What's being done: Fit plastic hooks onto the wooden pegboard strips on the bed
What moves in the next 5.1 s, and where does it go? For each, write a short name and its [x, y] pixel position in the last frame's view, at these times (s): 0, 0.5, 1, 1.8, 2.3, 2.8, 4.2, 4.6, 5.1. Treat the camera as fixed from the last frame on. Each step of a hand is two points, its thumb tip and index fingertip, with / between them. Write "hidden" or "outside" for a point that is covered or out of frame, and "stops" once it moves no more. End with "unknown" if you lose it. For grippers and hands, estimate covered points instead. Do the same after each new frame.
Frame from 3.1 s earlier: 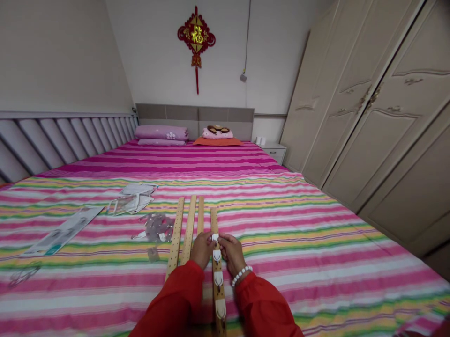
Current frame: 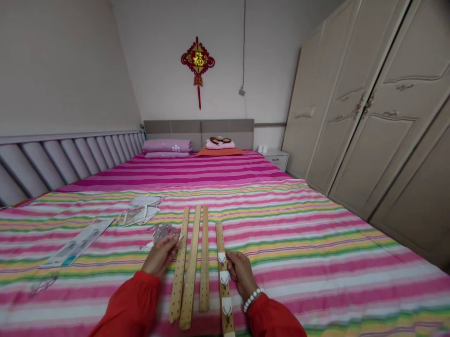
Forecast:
white plastic hook: [179, 238] [226, 251] [228, 258] [228, 255] [221, 244] stops
left hand: [180, 236]/[178, 238] [226, 253]/[224, 253] [229, 256]/[227, 255] [228, 255]/[223, 250] [223, 245]/[221, 242] [222, 248]/[222, 242] [218, 246]/[223, 242] stops
right hand: [228, 248]/[231, 260] [234, 252]/[231, 257] [232, 255]/[229, 255] [230, 254]/[229, 253] [223, 240]/[224, 240] [222, 241]/[222, 239] [223, 243]/[222, 241] [224, 243]/[221, 236] [223, 243]/[221, 240]

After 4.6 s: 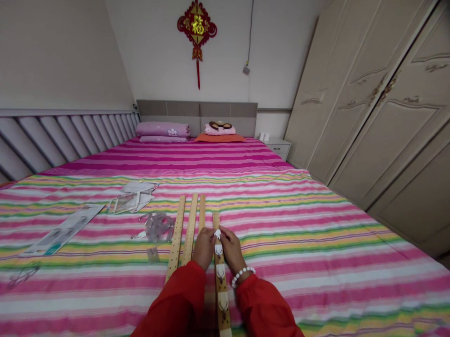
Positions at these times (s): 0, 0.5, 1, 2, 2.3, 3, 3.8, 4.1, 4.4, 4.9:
white plastic hook: hidden hidden hidden hidden hidden [140, 237] [201, 231] [215, 226] stops
left hand: [213, 237]/[221, 233] [213, 236]/[218, 232] [216, 237]/[223, 237] [207, 246]/[218, 237] unknown
right hand: [221, 234]/[219, 227] [221, 235]/[218, 232] [221, 234]/[218, 228] [220, 232]/[217, 243] [220, 240]/[217, 251] [221, 242]/[219, 247] [226, 237]/[223, 239] [223, 232]/[221, 230] [221, 230]/[219, 225] [220, 229]/[217, 224]

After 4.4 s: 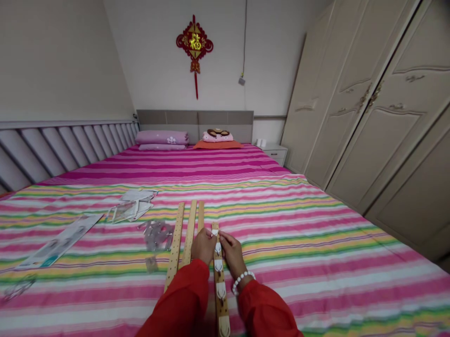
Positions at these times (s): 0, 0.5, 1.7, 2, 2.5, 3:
left hand: [213, 236]/[212, 238] [211, 234]/[214, 235] [213, 236]/[213, 235] [213, 236]/[213, 236] [213, 236]/[214, 228] [210, 238]/[216, 233]

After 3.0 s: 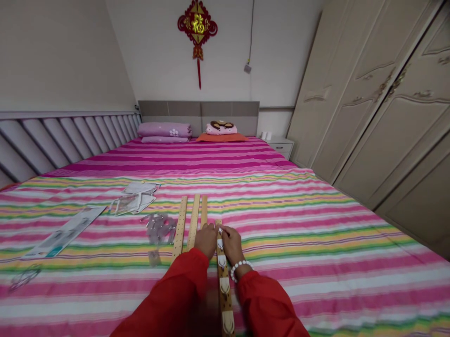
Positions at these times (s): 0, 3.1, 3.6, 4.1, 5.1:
wooden pegboard strip with white hooks: [225, 290] [313, 257] [330, 254] stops
white plastic hook: [220, 231] [325, 236] stops
wooden pegboard strip: [205, 217] [205, 217] [205, 217] [205, 217] [207, 253]
right hand: [224, 230]/[217, 225] [345, 336]/[330, 327] [358, 310]/[347, 303] unknown

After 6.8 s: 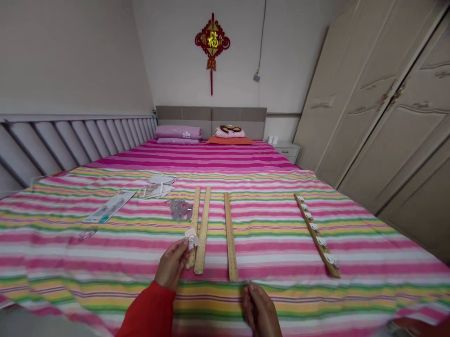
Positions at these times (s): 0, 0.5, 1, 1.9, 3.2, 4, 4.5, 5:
clear adhesive hook: [191, 239] [228, 265] [232, 264] stops
left hand: [188, 242]/[187, 240] [228, 263]/[225, 264] [233, 262]/[228, 262] [234, 258]/[227, 261] unknown
right hand: [250, 283]/[246, 295] [242, 275]/[240, 288] [239, 269]/[240, 280] [238, 263]/[238, 281] [233, 268]/[237, 278] [240, 270]/[239, 282] [245, 271]/[242, 284] [246, 272]/[241, 283]

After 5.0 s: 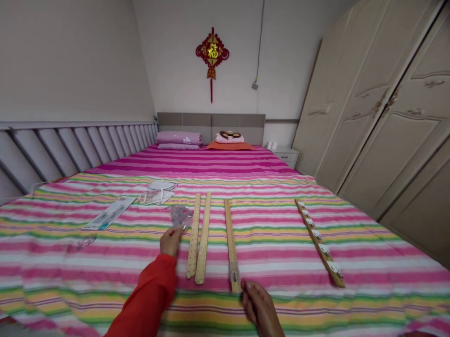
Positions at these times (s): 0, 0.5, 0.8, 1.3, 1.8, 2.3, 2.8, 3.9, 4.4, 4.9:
clear adhesive hook: [183, 227] [212, 252] [234, 261] [236, 251] stops
left hand: [184, 227]/[182, 232] [210, 255]/[208, 256] [230, 264]/[227, 266] [233, 259]/[231, 259] [225, 259]/[230, 253] [226, 261]/[234, 250] [227, 263]/[234, 251] [226, 265]/[235, 257] [224, 268]/[236, 260] [228, 265]/[236, 262]
right hand: [249, 281]/[244, 293] [254, 279]/[254, 288] [242, 269]/[239, 269] [241, 253]/[240, 254] [238, 250]/[239, 250] [238, 250]/[239, 251] [237, 249]/[238, 251] [228, 245]/[239, 248] stops

